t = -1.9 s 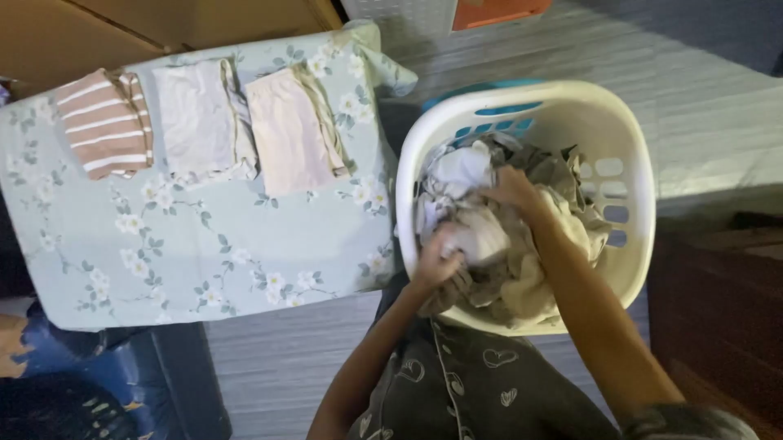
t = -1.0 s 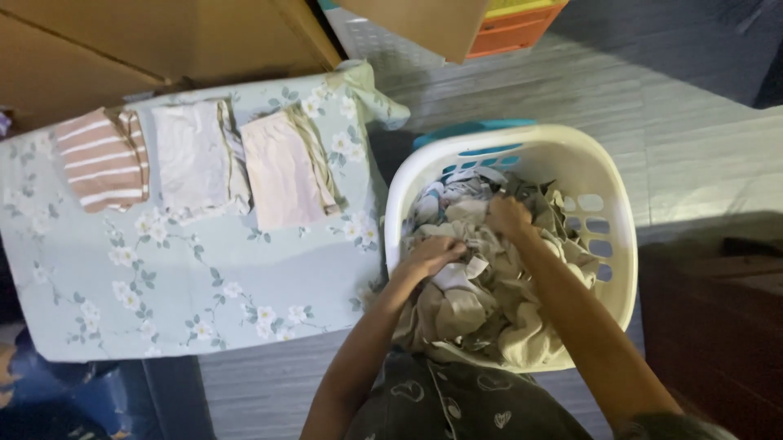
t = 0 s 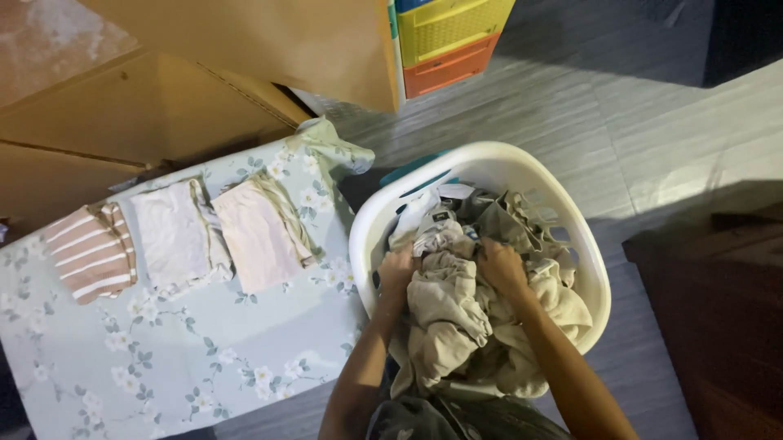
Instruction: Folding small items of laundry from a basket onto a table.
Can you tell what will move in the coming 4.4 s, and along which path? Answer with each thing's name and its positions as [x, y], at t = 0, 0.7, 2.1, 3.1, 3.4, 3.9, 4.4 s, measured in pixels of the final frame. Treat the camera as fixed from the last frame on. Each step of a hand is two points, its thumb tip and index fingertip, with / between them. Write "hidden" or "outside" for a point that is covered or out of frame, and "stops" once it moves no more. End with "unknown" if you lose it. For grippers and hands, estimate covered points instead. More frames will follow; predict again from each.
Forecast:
blue and green printed shorts: hidden [552, 252] outside outside outside outside outside
heap of white and beige laundry: [477, 291] [445, 262] [478, 272] stops
left hand: [417, 248]/[407, 262] [382, 265]/[386, 238] outside/[394, 386] outside outside outside outside
right hand: [482, 252]/[483, 246] [589, 270]/[585, 248] outside outside outside outside outside

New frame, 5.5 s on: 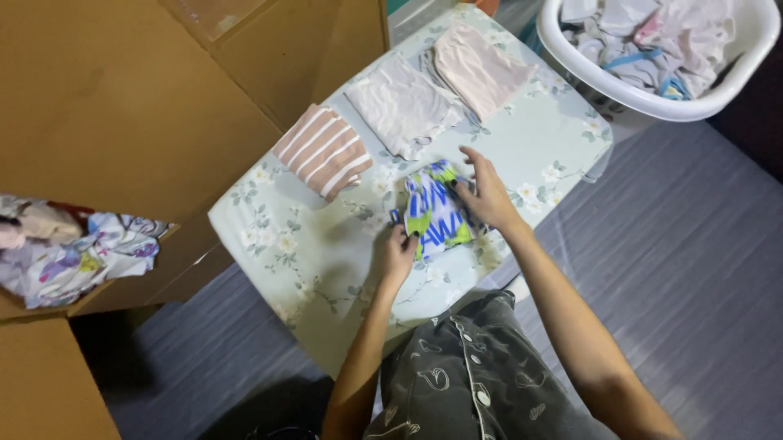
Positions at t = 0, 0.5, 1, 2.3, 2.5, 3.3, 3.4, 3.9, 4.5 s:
blue and green printed shorts: [436, 211] [433, 219] [452, 204] [491, 56] stops
pale pink shorts with cartoon print: hidden hidden hidden hidden hidden [680, 50] [667, 68] [511, 171] [480, 182]
left hand: [418, 236]/[412, 228] [403, 237]/[398, 236] [434, 201]/[431, 206] [533, 66]/[522, 29] [589, 68]/[594, 34] [678, 61]/[675, 36] [656, 70]/[655, 55] [486, 194]/[483, 155] [430, 192]/[423, 189]
right hand: [454, 184]/[460, 145] [465, 202]/[473, 180] [483, 199]/[482, 177] [563, 55]/[559, 36] [635, 57]/[634, 41] [679, 31]/[674, 38] [673, 42]/[680, 23] [533, 160]/[521, 150] [533, 166]/[532, 159]

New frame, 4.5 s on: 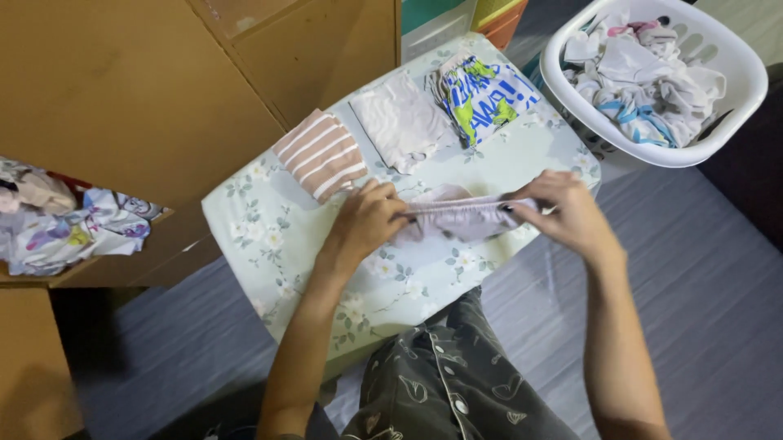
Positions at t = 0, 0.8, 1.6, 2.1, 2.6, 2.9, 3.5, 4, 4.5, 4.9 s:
pale pink shorts with cartoon print: [455, 218] [435, 220] [472, 205] [469, 235] [454, 200] [445, 237] [449, 199] [439, 215] stops
left hand: [407, 220]/[402, 216] [369, 188]/[363, 151] [473, 229]/[487, 189] [460, 191]/[463, 184] [434, 247]/[439, 237] [414, 291]/[424, 288] [420, 193]/[411, 183] [404, 219]/[406, 221] [428, 203]/[426, 182] [441, 214]/[439, 189]
right hand: [506, 209]/[506, 202] [525, 203]/[527, 188] [483, 200]/[510, 152] [523, 211]/[518, 178] [475, 262]/[481, 243] [476, 291]/[455, 262] [472, 193]/[474, 190] [473, 214]/[474, 206] [468, 213]/[474, 184] [447, 222]/[452, 194]

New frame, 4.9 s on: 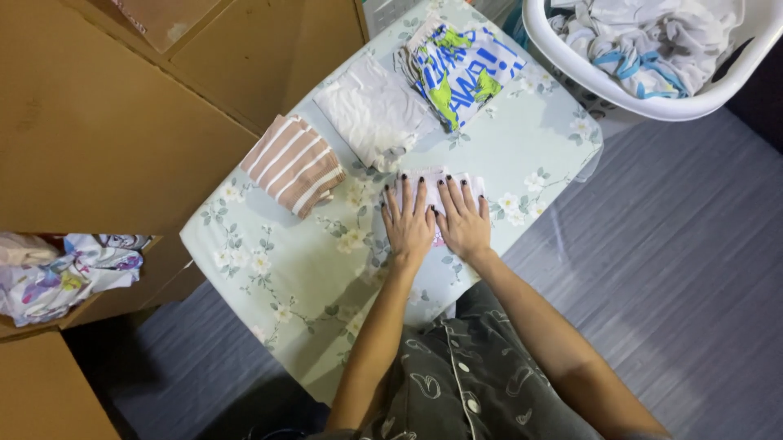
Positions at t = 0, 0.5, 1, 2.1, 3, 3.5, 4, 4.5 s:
pale pink shorts with cartoon print: [434, 203] [434, 209] [427, 212] [271, 248] stops
white tank top with blue trim: [639, 72] [639, 72] [639, 72] [639, 72] [639, 72] [620, 74] [573, 105] [477, 177]
left hand: [430, 207]/[423, 182] [401, 204]/[376, 197] [402, 215]/[398, 216] [373, 258]/[350, 235] [578, 118]/[589, 90] [595, 113]/[609, 88] [558, 138]/[552, 124] [447, 173]/[458, 173]
right hand: [438, 215]/[439, 183] [463, 211]/[479, 185] [454, 208]/[451, 201] [392, 248]/[377, 233] [631, 116]/[626, 103] [604, 78]/[616, 73] [563, 115]/[557, 116] [488, 171]/[490, 149]

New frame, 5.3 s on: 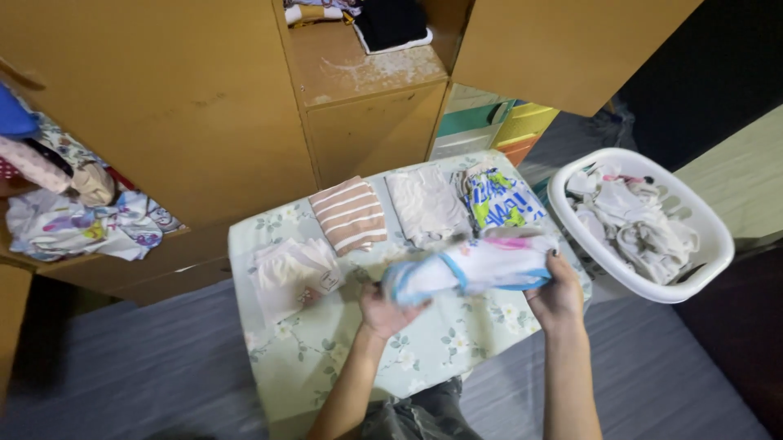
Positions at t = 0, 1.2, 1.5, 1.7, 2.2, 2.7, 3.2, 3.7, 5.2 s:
white tank top with blue trim: [471, 268] [474, 285] [476, 284] [460, 290] [462, 290] [485, 278] [514, 253] [531, 243] [445, 313]
left hand: [369, 279]/[402, 265] [411, 260]/[408, 271] [412, 237]/[412, 228] [415, 289]/[403, 276] [437, 321]/[422, 315] [445, 246]/[443, 222] [458, 188]/[446, 168] [445, 179]/[453, 173] [402, 310]/[394, 316]
right hand: [549, 249]/[540, 242] [543, 285]/[535, 292] [560, 273]/[551, 274] [514, 301]/[520, 300] [482, 311]/[483, 315] [552, 280]/[555, 264] [587, 245]/[601, 222] [619, 237]/[633, 234] [494, 314]/[497, 311]

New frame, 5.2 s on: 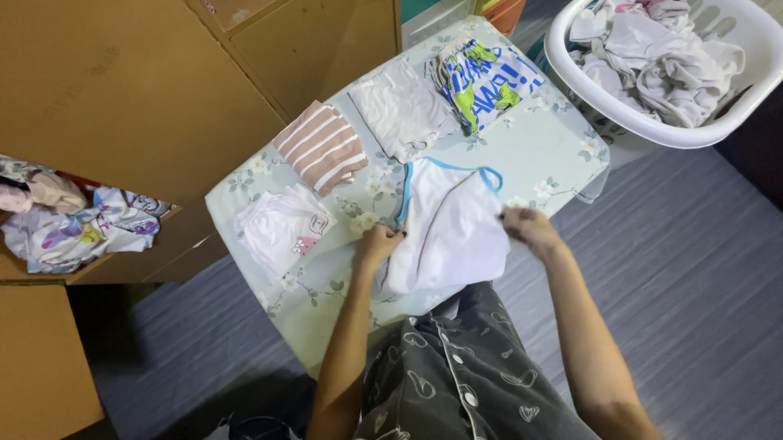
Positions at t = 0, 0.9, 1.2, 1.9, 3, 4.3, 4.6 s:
white tank top with blue trim: [448, 227] [447, 211] [453, 191] [483, 161] [480, 170] [453, 194] [450, 195]
left hand: [404, 235]/[399, 242] [377, 198]/[386, 195] [361, 163]/[371, 165] [373, 127]/[380, 146] [447, 173]/[424, 143] [431, 181]/[416, 176] [420, 195]/[415, 177]
right hand: [500, 215]/[503, 211] [514, 206]/[512, 204] [550, 172]/[554, 167] [594, 135]/[587, 120] [510, 174]/[508, 152] [473, 190]/[491, 167] [481, 197]/[487, 169]

